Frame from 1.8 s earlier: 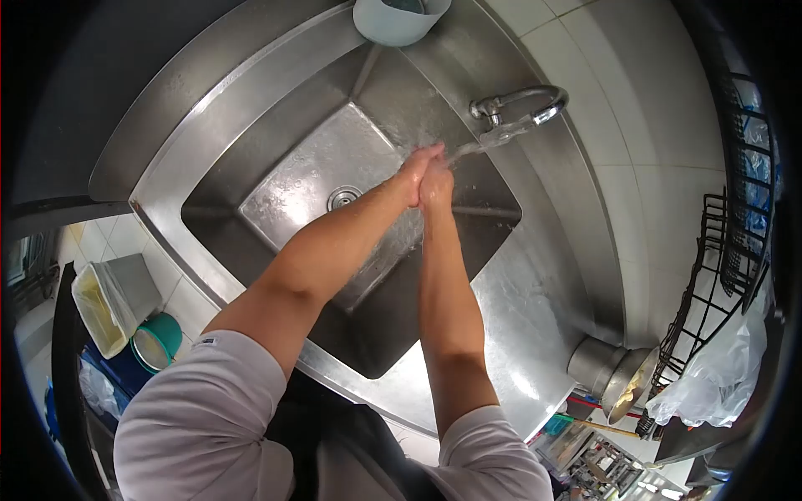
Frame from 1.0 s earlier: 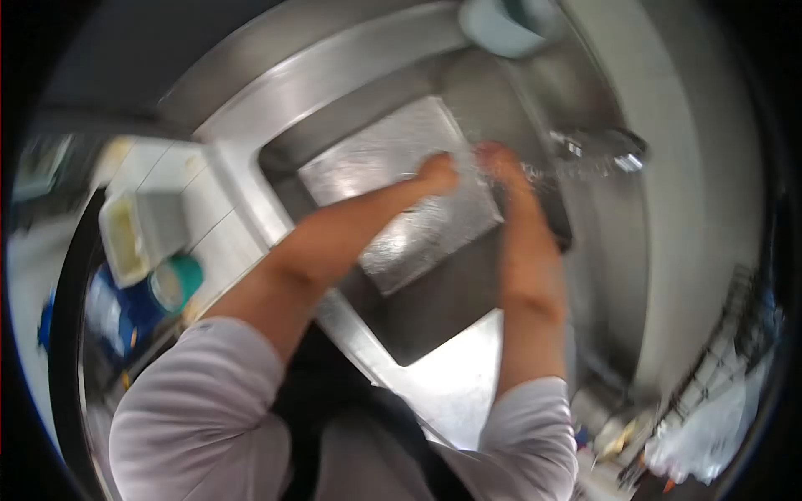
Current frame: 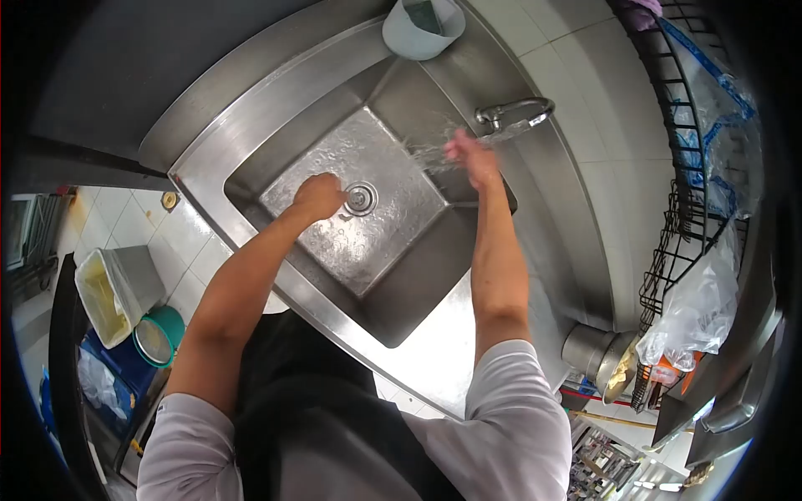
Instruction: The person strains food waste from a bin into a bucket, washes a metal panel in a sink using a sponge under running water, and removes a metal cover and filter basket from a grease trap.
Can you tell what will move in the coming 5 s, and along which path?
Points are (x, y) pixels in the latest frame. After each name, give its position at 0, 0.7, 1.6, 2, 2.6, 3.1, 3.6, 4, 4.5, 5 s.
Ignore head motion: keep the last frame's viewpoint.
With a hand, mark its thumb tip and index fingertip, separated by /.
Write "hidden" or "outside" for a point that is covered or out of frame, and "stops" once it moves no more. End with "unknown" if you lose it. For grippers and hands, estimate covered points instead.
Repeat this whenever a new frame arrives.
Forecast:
white plastic-lined waste bin: (113, 294) (113, 294) (113, 294) (113, 294) (113, 294) (113, 294) (113, 294) (114, 292) (115, 286) (135, 265)
left hand: (346, 196)/(335, 196) (218, 240)/(215, 226) (166, 397)/(161, 397) (194, 434)/(194, 429) (224, 445)/(227, 446) (146, 444)/(146, 446) (115, 439)/(118, 443) stops
right hand: (455, 140)/(450, 143) (494, 134)/(489, 136) (422, 194)/(413, 185) (373, 211)/(371, 201) (229, 251)/(232, 242) (164, 288)/(167, 279) (109, 268)/(112, 262) (101, 248)/(104, 241) (114, 243)/(118, 239) (161, 271)/(164, 268)

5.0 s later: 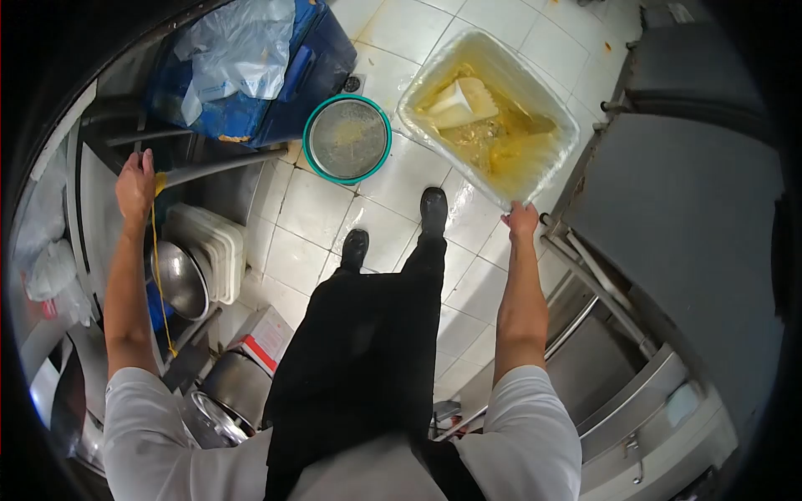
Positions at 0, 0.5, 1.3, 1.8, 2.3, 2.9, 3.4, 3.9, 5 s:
white plastic-lined waste bin: (487, 119) (505, 236) (444, 314) (403, 378) (368, 414) (365, 420) stops
steel colander: hidden (485, 435) (485, 435) (485, 435) (485, 435) (485, 435) (487, 441) (485, 444) (300, 427)
left hand: (147, 150)/(142, 159) (152, 156)/(142, 161) (348, 273)/(355, 269) (376, 369)/(376, 370) (388, 425)/(387, 425) (422, 453)/(425, 451) (480, 438)/(479, 430) (478, 433)/(482, 430) (337, 452)/(341, 449)
right hand: (514, 201)/(514, 200) (469, 304)/(471, 303) (421, 379)/(421, 379) (369, 417)/(368, 415) (323, 415)/(321, 413) (338, 418)/(336, 412) (339, 421)/(337, 414) (339, 420)/(339, 414) (256, 395)/(273, 392)

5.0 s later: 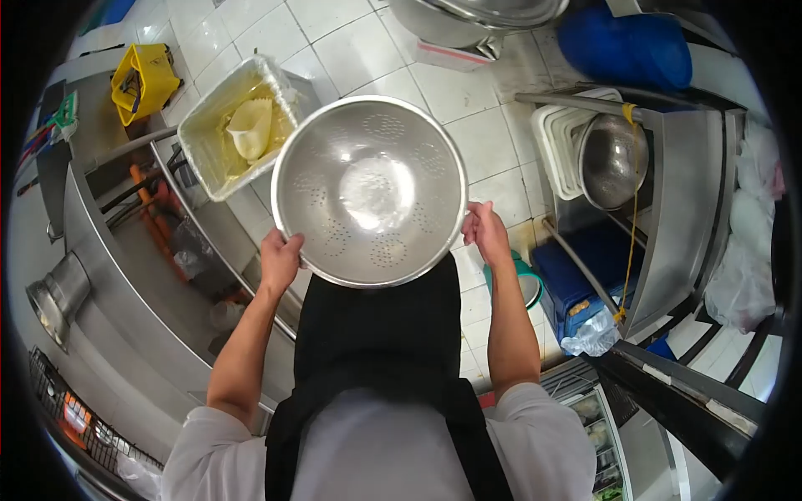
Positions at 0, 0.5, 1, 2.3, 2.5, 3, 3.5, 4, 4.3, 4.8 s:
steel colander: (370, 190) (499, 221) (669, 315) (713, 190) (713, 190) (713, 190) hidden hidden hidden hidden
left hand: (297, 239)/(296, 239) (428, 222)/(421, 213) (429, 213)/(420, 190) (236, 314)/(234, 313) (231, 291)/(230, 291) (211, 252)/(209, 254) (203, 250)/(207, 255) (209, 259)/(208, 263) (206, 258)/(205, 259) (210, 255)/(212, 256)
right hand: (481, 204)/(457, 211) (517, 272)/(512, 277) (620, 350)/(617, 349) (340, 142)/(343, 151) (249, 194)/(259, 190) (246, 174)/(249, 163) (225, 198)/(218, 188) stops

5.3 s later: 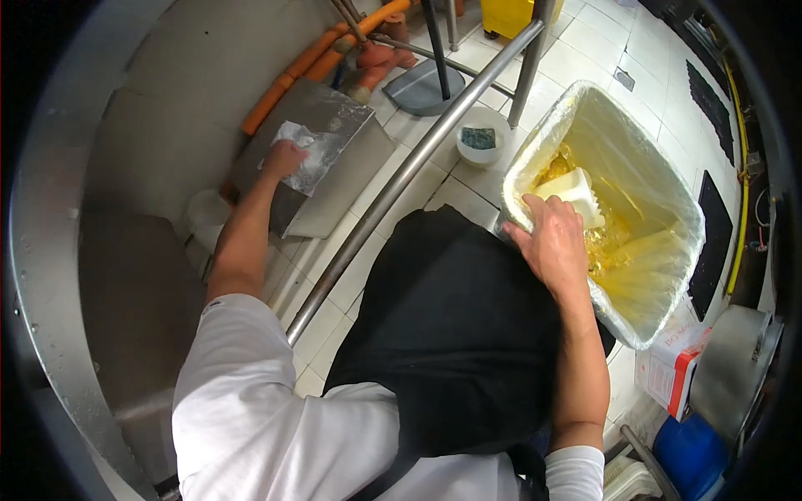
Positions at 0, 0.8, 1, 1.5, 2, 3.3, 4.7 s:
crumpled clear plastic bag: (305, 150) (323, 160) (317, 162) (308, 165) (293, 150) (410, 117) (398, 129)
left hand: (302, 157)/(299, 153) (369, 69)/(367, 69) (524, 74)/(516, 42) (321, 146)/(310, 131) (320, 170)/(316, 164) (384, 83)/(381, 88) (261, 204)/(264, 213)

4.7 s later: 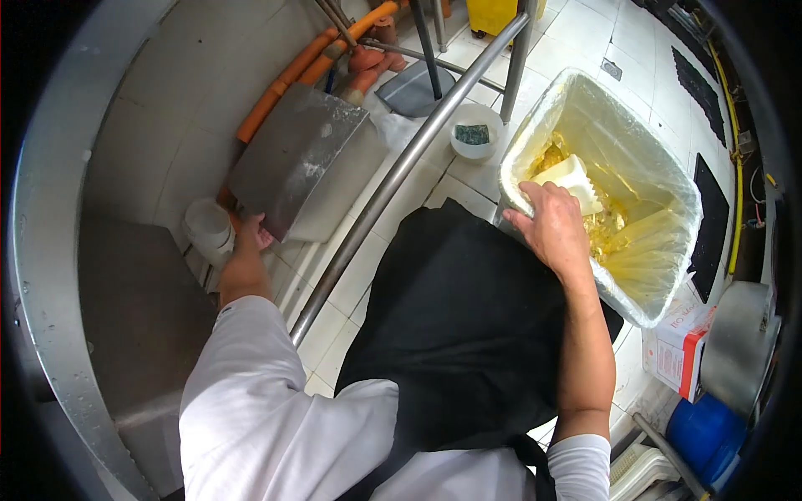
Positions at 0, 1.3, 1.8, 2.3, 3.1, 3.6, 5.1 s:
white plastic-lined waste bin: (600, 195) (606, 203) (616, 208) stops
flat steel grease trap cover: (297, 160) (284, 147) (267, 100) (282, 124) (281, 168) (275, 176) outside
translucent white plastic container: (475, 132) (475, 132) (475, 132) (475, 132) (458, 148) (445, 220) (688, 479)
dark green sponge: (471, 134) (471, 134) (471, 134) (471, 134) (471, 134) (444, 225) hidden
left hand: (259, 210)/(262, 219) (248, 200)/(236, 180) (247, 182)/(233, 164) (227, 194)/(231, 190) (212, 247)/(214, 239) (208, 252)/(211, 244) outside
right hand: (515, 215)/(529, 189) (516, 217)/(530, 200) (590, 178)/(596, 170) (452, 235)/(452, 226) (449, 174)/(451, 174) (456, 233)/(459, 235) unknown

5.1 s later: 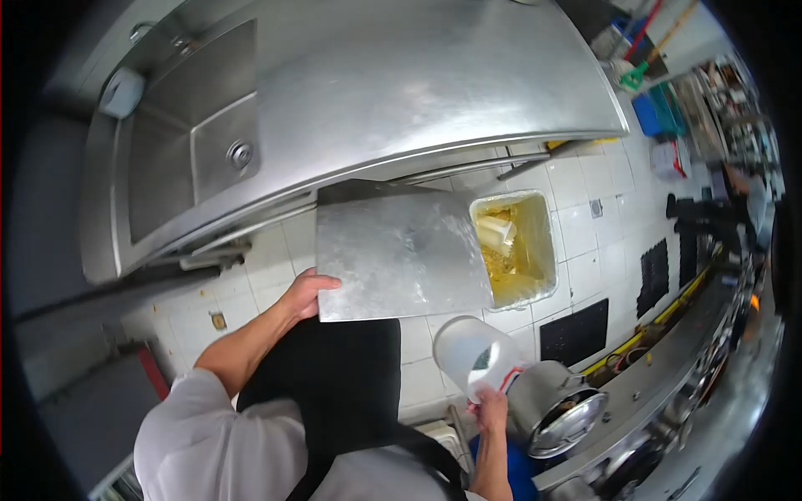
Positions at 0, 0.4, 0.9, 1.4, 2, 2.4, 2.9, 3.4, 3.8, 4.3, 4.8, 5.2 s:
flat steel grease trap cover: (401, 253) (409, 299) (354, 300) (145, 181) (153, 134) (173, 129) (190, 110) (199, 113) (204, 106) (217, 97) (222, 105) (219, 104)
translucent white plastic container: (476, 358) (553, 426) (655, 388) (456, 82) (297, 3) outside stops
dark green sponge: (482, 359) hidden hidden hidden outside outside outside outside outside outside outside (316, 1)
left hand: (337, 283)/(346, 271) (326, 336)/(344, 321) (254, 345)/(281, 321) (104, 258)/(111, 255) (130, 167)/(135, 163) (163, 147)/(166, 146) (180, 138)/(181, 142) (184, 115)/(183, 115) (185, 90)/(183, 86) (188, 107)/(189, 101) (187, 117)/(185, 113) (188, 117)/(188, 117)
right hand: (481, 391)/(473, 386) (563, 468)/(554, 467) (673, 433)/(656, 447) (531, 129)/(529, 138) outside/(320, 4) (190, 27)/(194, 24) (179, 66)/(170, 60) (163, 89)/(165, 92) (163, 70)/(166, 72) (315, 16)/(321, 14) (294, 0)/outside (300, 8)/(303, 8)

